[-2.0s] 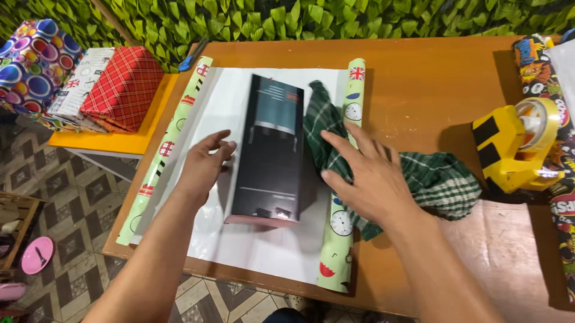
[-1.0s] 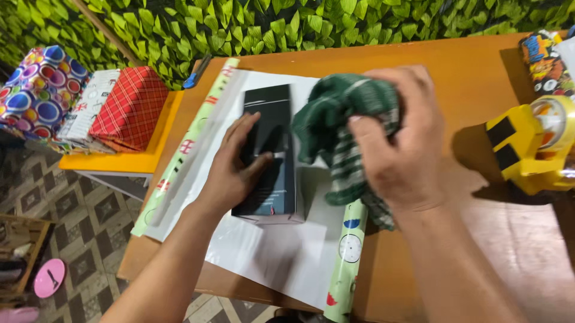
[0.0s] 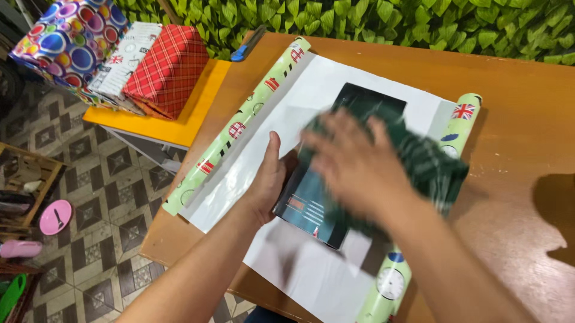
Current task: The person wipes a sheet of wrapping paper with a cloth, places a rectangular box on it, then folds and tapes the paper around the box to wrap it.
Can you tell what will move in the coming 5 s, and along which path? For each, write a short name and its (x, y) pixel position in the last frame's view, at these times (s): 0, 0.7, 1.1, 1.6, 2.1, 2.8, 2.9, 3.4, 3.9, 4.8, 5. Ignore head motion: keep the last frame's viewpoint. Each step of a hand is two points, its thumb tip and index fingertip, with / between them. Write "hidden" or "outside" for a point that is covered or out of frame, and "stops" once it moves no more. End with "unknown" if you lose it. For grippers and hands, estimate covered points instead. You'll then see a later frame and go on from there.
black and teal tumbler box: (331, 175) (332, 177) (352, 136) (343, 133) (334, 184) (343, 162) (346, 160) (346, 165) (345, 165) (349, 157) (345, 157)
green plaid cloth: (395, 157) (398, 150) (378, 206) (381, 188) (398, 146) (357, 210) (348, 241) (376, 190) (369, 195) (362, 224) (369, 188)
left hand: (278, 134)/(320, 139) (310, 153)/(325, 139) (308, 152)/(323, 136) (309, 151)/(325, 136) (309, 151)/(326, 136) (313, 152)/(322, 128) (319, 155)/(321, 129) (339, 167)/(317, 123) (342, 165)/(320, 121) stops
right hand: (316, 161)/(306, 132) (335, 136)/(339, 107) (310, 199)/(312, 160) (317, 177)/(322, 139) (331, 124)/(340, 94) (369, 171)/(390, 137) (369, 204)/(391, 168) (408, 145)/(417, 133) (400, 151)/(407, 136) (388, 180)/(398, 160) (399, 143)/(409, 132)

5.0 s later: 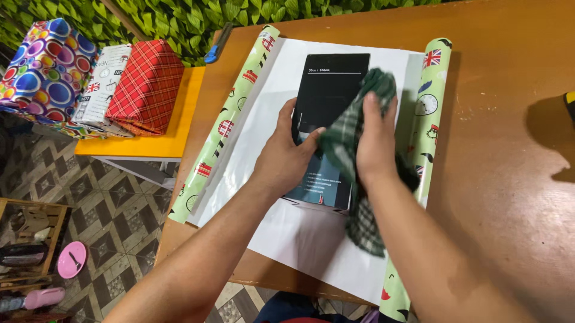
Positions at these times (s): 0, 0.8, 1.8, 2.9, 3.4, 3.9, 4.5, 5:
black and teal tumbler box: (326, 126) (328, 127) (319, 127) (314, 137) (311, 133) (309, 131) (326, 145) (322, 151)
green plaid cloth: (358, 153) (349, 216) (279, 152) (274, 121) (273, 166) (273, 159) (247, 137) (256, 99)
left hand: (324, 131)/(293, 99) (324, 134)/(295, 100) (253, 128)/(245, 93) (279, 101)/(277, 81) (268, 151)/(275, 133) (270, 137)/(268, 117) (266, 105)/(272, 88) (260, 101)/(264, 82)
right hand: (375, 101)/(384, 90) (343, 164)/(373, 124) (332, 145)/(345, 100) (309, 155)/(352, 112) (308, 155)/(350, 111) (308, 157)/(346, 110) (307, 191)/(311, 117) (320, 194)/(309, 125)

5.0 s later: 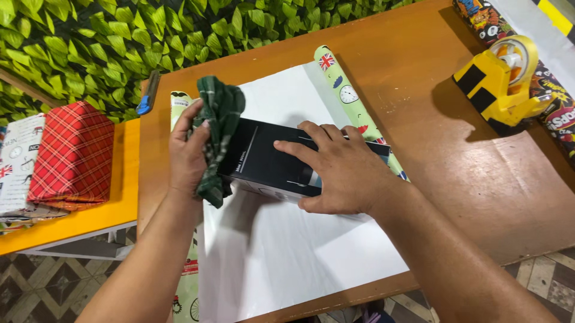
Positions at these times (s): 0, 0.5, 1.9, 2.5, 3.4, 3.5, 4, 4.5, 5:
black and teal tumbler box: (296, 163) (294, 166) (276, 163) (309, 150) (313, 130) (323, 128) (318, 129) (334, 128) (327, 128)
green plaid cloth: (217, 130) (224, 151) (371, 146) (438, 123) (474, 120) stops
light green London-print wrapping paper: (283, 202) (283, 202) (283, 202) (283, 202) (323, 155) (318, 149) (327, 156) (356, 154) (335, 160)
left hand: (221, 131)/(220, 113) (214, 130)/(227, 129) (310, 213)/(323, 114) (286, 185)/(353, 158) (299, 138)/(287, 99) (313, 144)/(281, 91) (278, 134)/(272, 123) (307, 155)/(302, 130) (275, 176)/(268, 161)
right hand: (305, 204)/(278, 143) (305, 207)/(279, 146) (362, 149)/(368, 114) (426, 118)/(444, 80) (379, 169)/(371, 148) (381, 166)/(364, 145) (394, 178)/(368, 162) (424, 135)/(402, 137) (378, 135)/(364, 130)

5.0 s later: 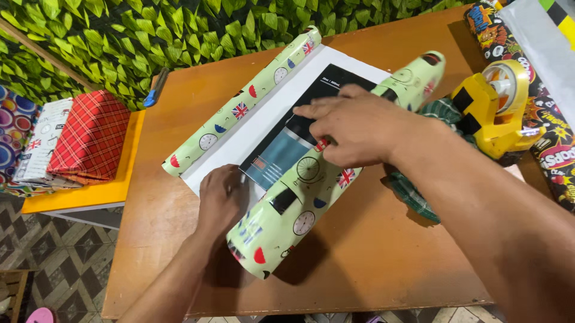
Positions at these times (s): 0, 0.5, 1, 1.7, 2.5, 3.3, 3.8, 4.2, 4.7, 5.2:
black and teal tumbler box: (296, 139) (279, 156) (275, 164) (293, 154) (303, 147) (305, 156) (308, 161) (301, 160) (294, 168) (295, 166)
green plaid cloth: (429, 157) (429, 157) (429, 157) (429, 157) (503, 159) (554, 105) stops
light green London-print wrapping paper: (310, 170) (297, 173) (298, 179) (312, 176) (331, 159) (333, 166) (333, 170) (323, 180) (310, 181) (300, 177)
left hand: (245, 181)/(242, 165) (213, 161)/(224, 155) (244, 177)/(249, 151) (306, 174)/(280, 147) (313, 169)/(292, 138) (322, 179)/(306, 143) (327, 179)/(308, 144) (308, 165)/(298, 148) (205, 180)/(230, 195) (243, 232)/(244, 186)
right hand: (335, 154)/(326, 146) (296, 181)/(290, 168) (296, 190)/(302, 177) (369, 169)/(385, 149) (496, 165)/(498, 132) (465, 135)/(442, 116) (442, 138)/(446, 134) (332, 183)/(327, 147) (323, 185)/(306, 166) (311, 183)/(304, 161)

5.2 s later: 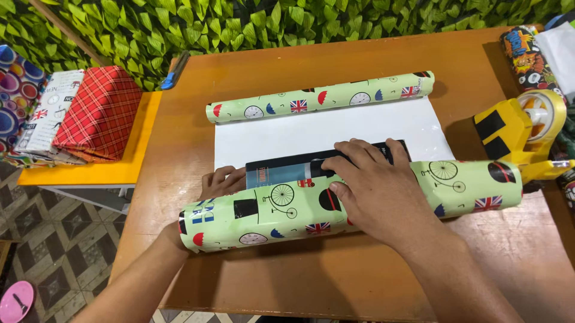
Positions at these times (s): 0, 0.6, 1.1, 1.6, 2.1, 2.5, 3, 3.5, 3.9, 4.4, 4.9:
black and teal tumbler box: (319, 168) (321, 166) (321, 169) (327, 171) (332, 167) (334, 168) (334, 167) (336, 168) (341, 167) (323, 172) (320, 171)
light green London-print wrapping paper: (323, 179) (323, 179) (323, 182) (338, 179) (341, 180) (340, 181) (340, 179) (342, 179) (345, 179) (354, 181) (340, 182)
left hand: (251, 228)/(257, 181) (255, 217)/(251, 178) (249, 214)/(250, 182) (328, 193)/(316, 151) (328, 190)/(311, 161) (331, 191)/(314, 162) (332, 191)/(314, 162) (331, 192)/(317, 162) (339, 187)/(333, 151) (381, 199)/(380, 180) (380, 197)/(384, 182)
right hand: (337, 186)/(330, 163) (332, 187)/(333, 166) (333, 189)/(333, 164) (339, 192)/(335, 160) (384, 185)/(385, 150) (388, 183)/(387, 153) (384, 195)/(389, 155) (383, 196)/(384, 156) (385, 195)/(389, 159) (435, 179)/(432, 139) (477, 172)/(484, 141)

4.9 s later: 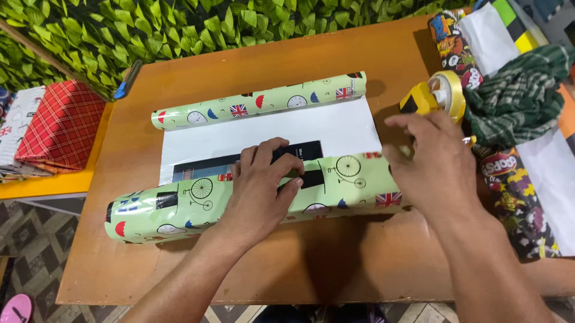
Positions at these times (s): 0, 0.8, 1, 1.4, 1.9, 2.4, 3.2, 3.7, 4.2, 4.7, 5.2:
light green London-print wrapping paper: (256, 175) (283, 176) (285, 176) (280, 176) (275, 176) (270, 176) (268, 178) (268, 177) (266, 178) (264, 179) (259, 179)
piece of clear tape: hidden hidden hidden hidden (443, 160) (436, 172) (307, 177) (316, 170) (313, 154) (301, 161) (301, 164)
left hand: (296, 187)/(297, 173) (296, 180)/(293, 154) (295, 182)/(292, 157) (297, 180)/(292, 154) (295, 179)/(290, 154) (296, 180)/(291, 160) (303, 185)/(304, 181) (304, 187)/(303, 189) (302, 187)/(303, 165) (294, 192)/(289, 142) (302, 192)/(291, 145)
right hand: (380, 158)/(385, 129) (457, 129)/(463, 129) (444, 139)/(442, 148) (451, 140)/(445, 149) (445, 162)/(438, 173) (438, 176)/(435, 181) (332, 184)/(305, 170) (336, 160)/(328, 162) (324, 150)/(326, 143) (312, 166)/(316, 159) (311, 166)/(316, 159)

